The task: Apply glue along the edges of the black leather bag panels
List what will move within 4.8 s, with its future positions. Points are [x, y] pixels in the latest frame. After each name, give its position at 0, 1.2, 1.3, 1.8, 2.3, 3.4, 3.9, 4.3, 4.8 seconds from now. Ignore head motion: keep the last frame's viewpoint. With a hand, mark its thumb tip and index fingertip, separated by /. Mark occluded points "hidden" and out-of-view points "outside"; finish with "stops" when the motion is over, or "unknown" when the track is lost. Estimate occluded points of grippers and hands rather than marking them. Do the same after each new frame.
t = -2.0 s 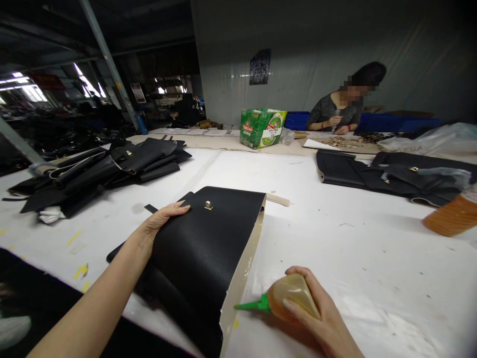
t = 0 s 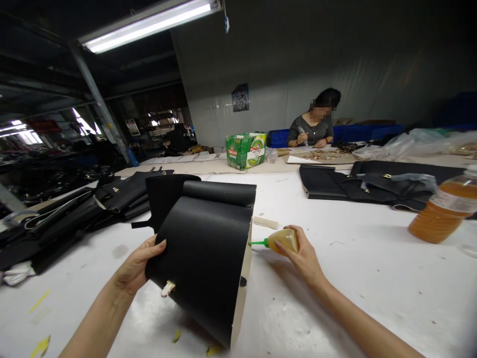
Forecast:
glue squeeze bottle with green nozzle: [282, 242] [284, 259] [282, 251] [282, 264] [286, 266] [284, 261] [279, 233] [279, 238] [281, 240]
left hand: [170, 245]/[174, 234] [169, 251]/[175, 238] [168, 251]/[174, 238] [166, 257]/[172, 243] [164, 258]/[170, 245] [167, 257]/[172, 245] [169, 257]/[175, 246] [167, 255]/[172, 243] [166, 256]/[173, 242]
right hand: [277, 239]/[285, 230] [279, 252]/[282, 243] [279, 250]/[284, 240] [280, 257]/[284, 251] [283, 259]/[287, 252] [280, 256]/[282, 245] [276, 233]/[281, 224] [278, 237]/[281, 229] [279, 237]/[283, 229]

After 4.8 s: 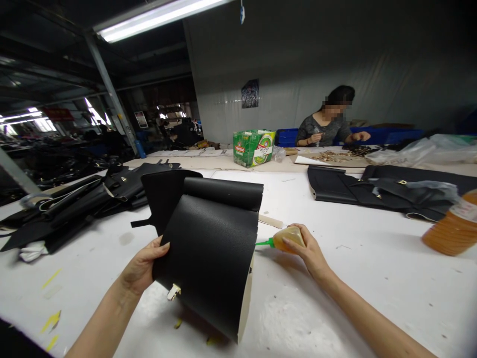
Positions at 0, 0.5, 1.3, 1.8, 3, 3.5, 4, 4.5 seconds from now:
black leather bag with gold clasp: [207, 250] [203, 252] [201, 255] [200, 256] [200, 258] [201, 258] [205, 258] [220, 271]
glue squeeze bottle with green nozzle: [287, 240] [291, 263] [295, 262] [293, 270] [295, 279] [296, 270] [303, 277] [314, 292]
left hand: [172, 246]/[179, 233] [169, 251]/[176, 236] [166, 260]/[172, 246] [166, 260]/[173, 245] [166, 263]/[171, 249] [167, 263]/[172, 250] [173, 259]/[184, 236] [207, 219]/[209, 215]
right hand: [285, 236]/[289, 229] [291, 257]/[293, 252] [293, 257]/[298, 249] [291, 266]/[297, 256] [294, 278]/[297, 263] [292, 266]/[297, 253] [303, 270]/[300, 263] [313, 284]/[310, 273]

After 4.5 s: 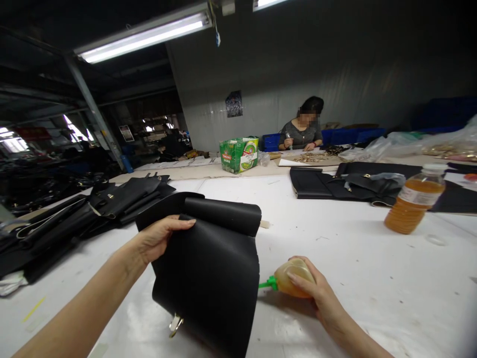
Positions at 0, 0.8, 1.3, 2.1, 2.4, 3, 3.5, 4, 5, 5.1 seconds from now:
black leather bag with gold clasp: [207, 268] [188, 290] [187, 292] [188, 294] [184, 305] [160, 336] [159, 345] [157, 345] [180, 270] [185, 286]
glue squeeze bottle with green nozzle: [292, 278] [279, 291] [278, 302] [278, 321] [278, 334] [277, 354] [276, 326] [276, 324] [324, 280] [312, 281]
left hand: [194, 224]/[196, 220] [159, 271]/[150, 267] [158, 269]/[151, 265] [167, 257]/[168, 242] [166, 246]/[165, 246] [120, 304]/[108, 283] [115, 314]/[101, 284] [118, 302]/[103, 277] [135, 283]/[124, 259] [134, 314]/[121, 283]
right hand: [291, 271]/[290, 263] [274, 288]/[277, 274] [272, 294]/[274, 282] [273, 321]/[276, 300] [272, 332]/[274, 308] [272, 346]/[273, 318] [268, 326]/[272, 300] [269, 327]/[272, 301] [327, 269]/[315, 260] [314, 270]/[304, 262]

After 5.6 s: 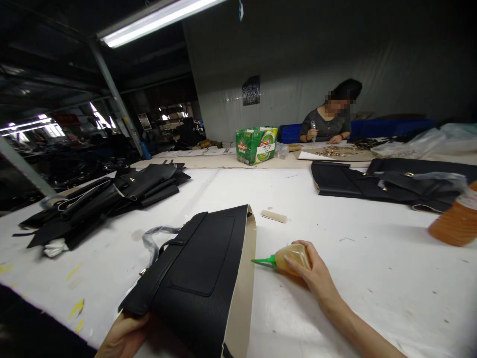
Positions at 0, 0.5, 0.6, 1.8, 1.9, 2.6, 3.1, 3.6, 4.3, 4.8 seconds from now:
black leather bag with gold clasp: [200, 276] [199, 282] [199, 283] [199, 279] [200, 277] [202, 268] [203, 268] [204, 269] [203, 277] [197, 300]
glue squeeze bottle with green nozzle: [291, 261] [291, 286] [290, 307] [287, 260] [287, 276] [285, 283] [288, 265] [288, 276] [287, 317] outside
left hand: [145, 304]/[144, 273] [144, 306]/[144, 274] [145, 306]/[144, 273] [145, 299]/[146, 270] [146, 298]/[148, 268] [160, 275]/[162, 267] [160, 278]/[162, 269] [161, 276]/[165, 269] [159, 285]/[162, 272] [144, 314]/[142, 287]
right hand: [288, 253]/[294, 246] [287, 285]/[290, 271] [287, 295]/[288, 277] [284, 257]/[289, 245] [283, 266]/[285, 252] [281, 271]/[282, 256] [284, 267]/[287, 251] [283, 272]/[285, 254] [283, 306]/[284, 285] [282, 356]/[284, 322]

